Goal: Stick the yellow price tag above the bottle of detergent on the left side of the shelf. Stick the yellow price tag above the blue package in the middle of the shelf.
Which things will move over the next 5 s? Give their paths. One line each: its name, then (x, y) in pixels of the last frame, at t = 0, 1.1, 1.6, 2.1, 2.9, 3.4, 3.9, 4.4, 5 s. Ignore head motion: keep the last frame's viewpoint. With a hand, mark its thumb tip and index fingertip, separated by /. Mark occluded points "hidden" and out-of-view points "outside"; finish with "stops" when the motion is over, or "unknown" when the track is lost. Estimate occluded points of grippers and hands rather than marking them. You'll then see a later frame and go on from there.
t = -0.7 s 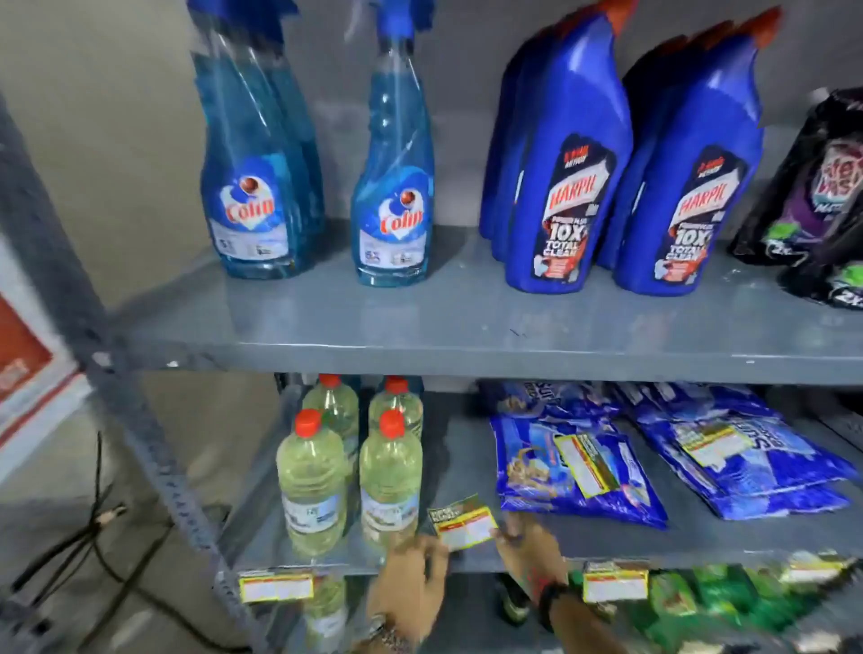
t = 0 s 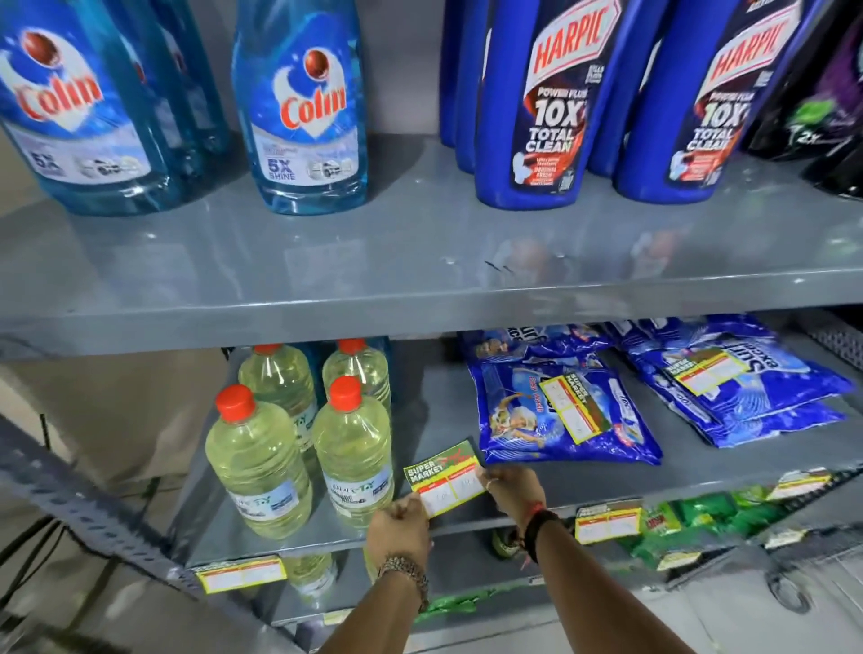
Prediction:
yellow price tag marked 84: (445, 479) (399, 490) (187, 445) (190, 377) (221, 356) (237, 348) (224, 360) stops
left hand: (411, 496)/(424, 517) (322, 458)/(339, 455) (64, 434)/(61, 405) (91, 343)/(60, 336) (147, 302)/(153, 289) (147, 306)/(151, 289) (246, 477)/(237, 443) (573, 460)/(586, 464) (553, 418)/(551, 414)
right hand: (477, 471)/(476, 488) (434, 451)/(430, 440) (227, 394)/(209, 382) (219, 332)/(231, 315) (200, 309)/(255, 272) (299, 329)/(266, 278) (477, 430)/(450, 386) (627, 438)/(623, 436) (615, 414)/(614, 407)

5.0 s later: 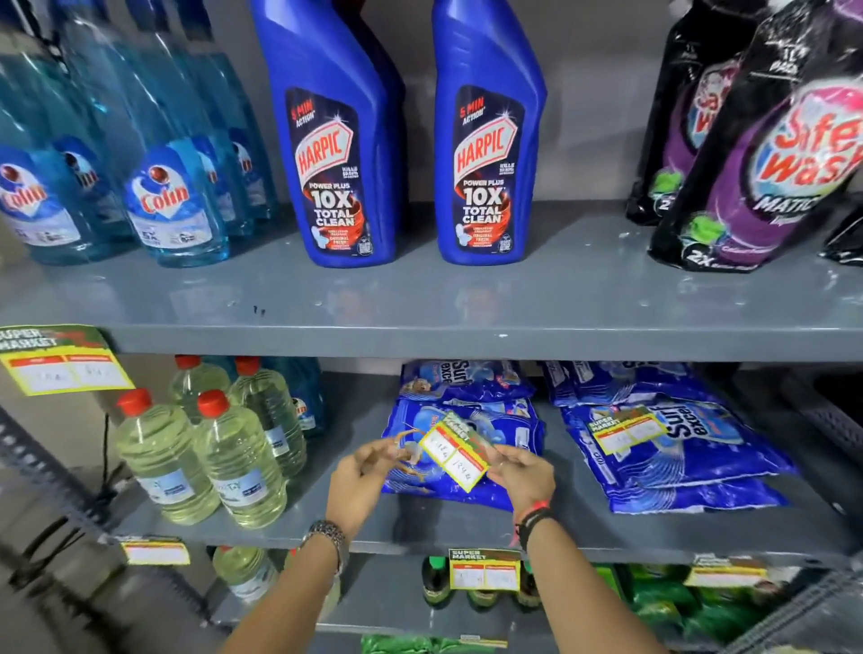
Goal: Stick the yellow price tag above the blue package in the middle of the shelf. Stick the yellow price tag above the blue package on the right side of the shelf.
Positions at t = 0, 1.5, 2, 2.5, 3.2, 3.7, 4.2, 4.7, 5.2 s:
yellow price tag marked 124: (456, 450) (411, 368) (402, 363) (411, 363) (399, 362) stops
yellow price tag marked 125: (626, 429) (626, 429) (626, 429) (626, 429) (626, 429) (625, 428) (609, 434) (641, 436) (831, 412)
left hand: (396, 449)/(400, 446) (364, 337)/(354, 331) (385, 328)/(389, 315) (365, 326)/(375, 302) (461, 449)/(461, 437) (603, 438)/(603, 457) (592, 421)/(582, 442) (624, 415)/(622, 415) (830, 397)/(825, 384)
right hand: (487, 458)/(490, 452) (446, 334)/(454, 327) (385, 328)/(432, 300) (448, 329)/(436, 308) (572, 408)/(535, 381) (679, 416)/(674, 417) (635, 403)/(635, 405) (687, 416)/(688, 415) outside

